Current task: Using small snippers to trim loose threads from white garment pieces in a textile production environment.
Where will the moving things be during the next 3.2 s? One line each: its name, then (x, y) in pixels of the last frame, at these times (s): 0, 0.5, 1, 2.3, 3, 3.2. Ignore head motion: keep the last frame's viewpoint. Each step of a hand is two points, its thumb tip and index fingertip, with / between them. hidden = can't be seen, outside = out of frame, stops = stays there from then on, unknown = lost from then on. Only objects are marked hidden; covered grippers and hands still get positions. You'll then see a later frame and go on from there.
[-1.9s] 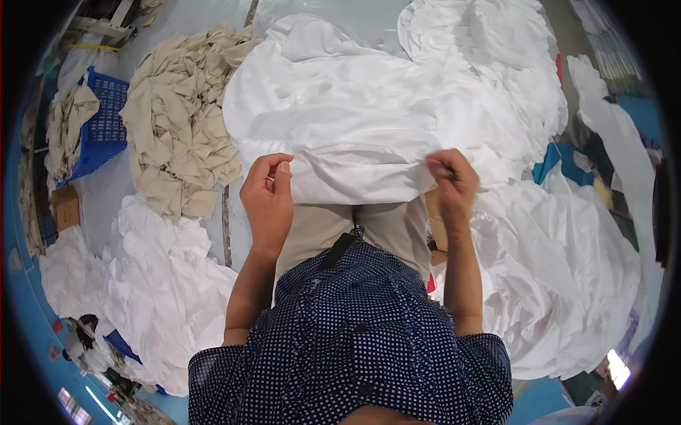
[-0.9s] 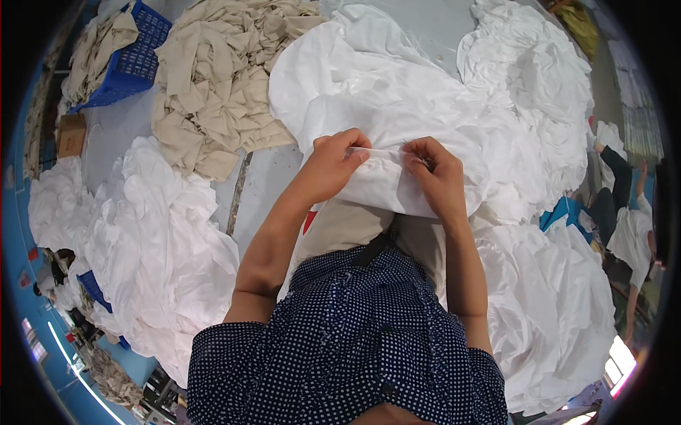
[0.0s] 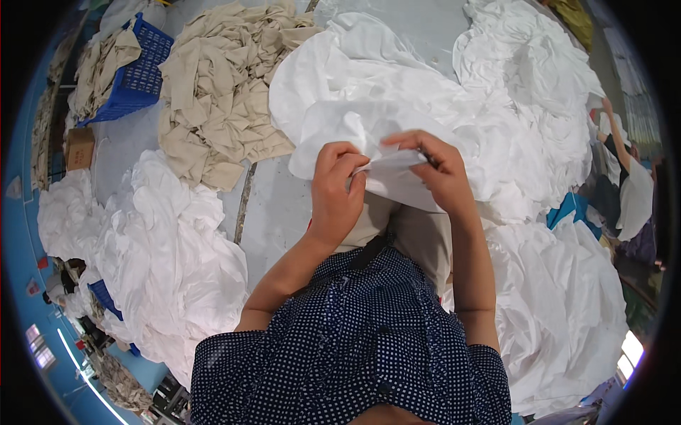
large white fabric piece: (372, 112) (368, 114) (371, 115) (391, 114) (375, 116) (371, 112)
small black thread snippers: (429, 159) (420, 136) (426, 168) (566, 209) (420, 187) (399, 187)
left hand: (359, 168)/(360, 158) (368, 174)/(381, 168) (378, 178)/(383, 175) (314, 146)/(318, 139) (346, 176)/(349, 157) (351, 179)/(348, 165)
right hand: (408, 164)/(406, 148) (400, 147)/(405, 149) (421, 170)/(423, 150) (563, 194)/(564, 193) (410, 186)/(414, 175) (387, 190)/(388, 171)

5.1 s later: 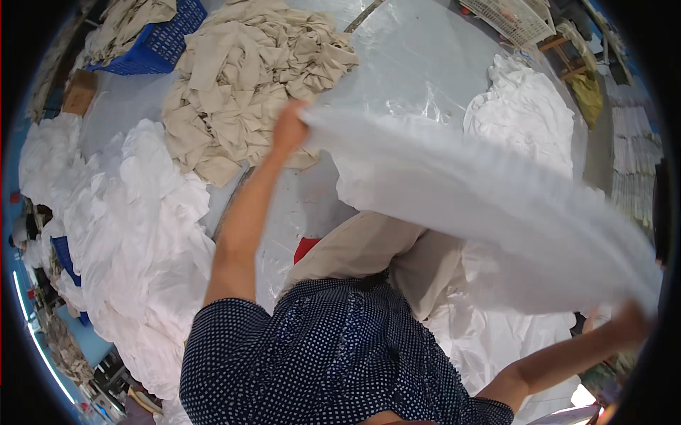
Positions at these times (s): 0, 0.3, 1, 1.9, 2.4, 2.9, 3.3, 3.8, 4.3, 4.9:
large white fabric piece: (458, 191) (420, 89) (434, 197) (522, 279) (561, 163) (408, 180) (439, 199) (467, 212) (475, 220) (447, 217)
small black thread snippers: hidden hidden (451, 275) hidden hidden (480, 278) (482, 284) (482, 303) (458, 310) (526, 332)
left hand: (303, 115)/(307, 101) (97, 53)/(104, 38) (418, 223)/(407, 231) (441, 196)/(448, 190) unknown

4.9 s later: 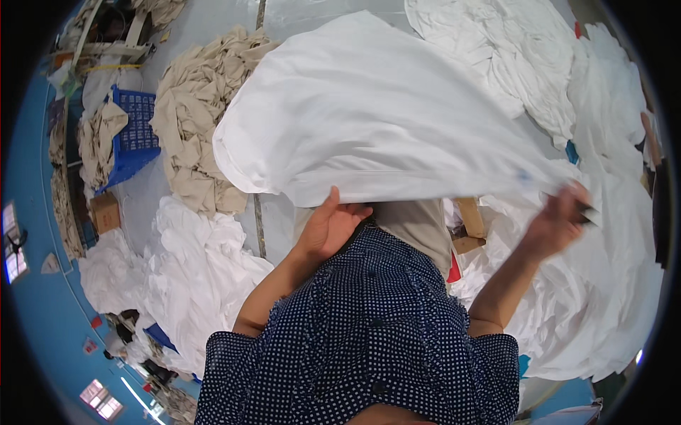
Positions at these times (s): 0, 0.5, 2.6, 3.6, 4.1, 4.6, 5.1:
large white fabric piece: (362, 122) (349, 117) (370, 114) (366, 113) (367, 112) (369, 112) (339, 110)
small black thread snippers: (580, 212) (483, 178) (431, 181) (432, 174) (431, 175) stops
left hand: (338, 186)/(363, 178) (337, 186)/(364, 193) (378, 169)/(392, 159) (378, 169)/(394, 160) unknown
right hand: (573, 199)/(577, 195) (467, 171)/(472, 141) (426, 175)/(426, 170) (429, 175)/(433, 172) (425, 177)/(432, 172) (423, 172)/(427, 165) (415, 186)/(414, 162)

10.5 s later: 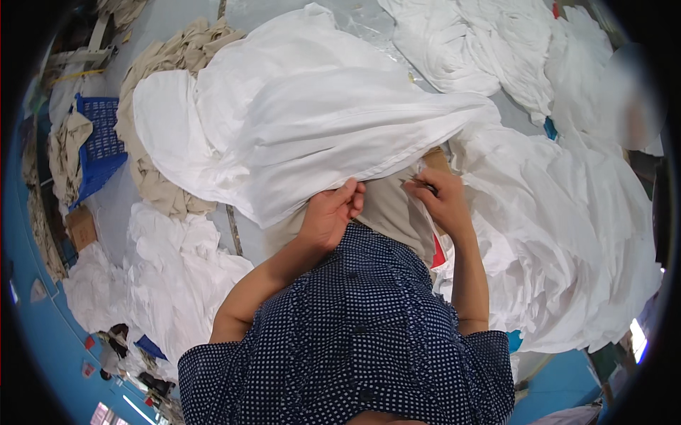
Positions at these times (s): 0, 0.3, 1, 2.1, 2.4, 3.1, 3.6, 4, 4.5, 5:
large white fabric piece: (309, 122) (302, 124) (295, 128) (313, 121) (315, 119) stops
small black thread snippers: (420, 184) (357, 186) (376, 180) (465, 145) (418, 162) (411, 161) (428, 166) (426, 160) (425, 174) (416, 166)
left hand: (348, 179)/(360, 188) (350, 185)/(360, 186) (353, 182)/(368, 188) (357, 217)/(363, 227) (373, 211)/(374, 214) (353, 173)/(375, 186) stops
right hand: (416, 192)/(419, 185) (362, 191)/(360, 176) (377, 183)/(386, 169) (438, 146)/(442, 145) (406, 162)/(404, 155) (409, 165)/(403, 150) (412, 164)/(415, 157) (410, 162)/(412, 157) (416, 174)/(422, 164) (414, 165)/(418, 164)

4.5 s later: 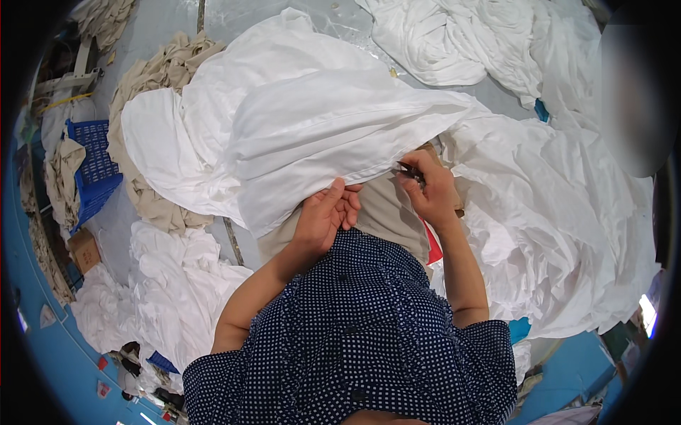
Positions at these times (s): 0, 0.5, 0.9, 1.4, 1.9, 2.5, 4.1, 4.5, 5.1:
large white fabric piece: (298, 127) (298, 126) (290, 115) (282, 116) (284, 122) (290, 124) (282, 46) (202, 141) (287, 127)
small black thread snippers: (410, 172) (399, 164) (467, 129) (510, 107) (534, 82) (519, 72) hidden hidden (513, 88)
left hand: (337, 179)/(359, 190) (337, 178)/(360, 189) (306, 216)/(312, 221) (235, 188)/(234, 190) (220, 218)/(205, 225) (198, 181)/(195, 189) (100, 179)/(93, 171) (104, 252)/(101, 239) (142, 234)/(145, 234)
right hand: (400, 173)/(406, 162) (397, 165)/(402, 162) (446, 131)/(454, 121) (495, 112)/(492, 93) (521, 79)/(521, 71) (512, 77)/(512, 66) unknown

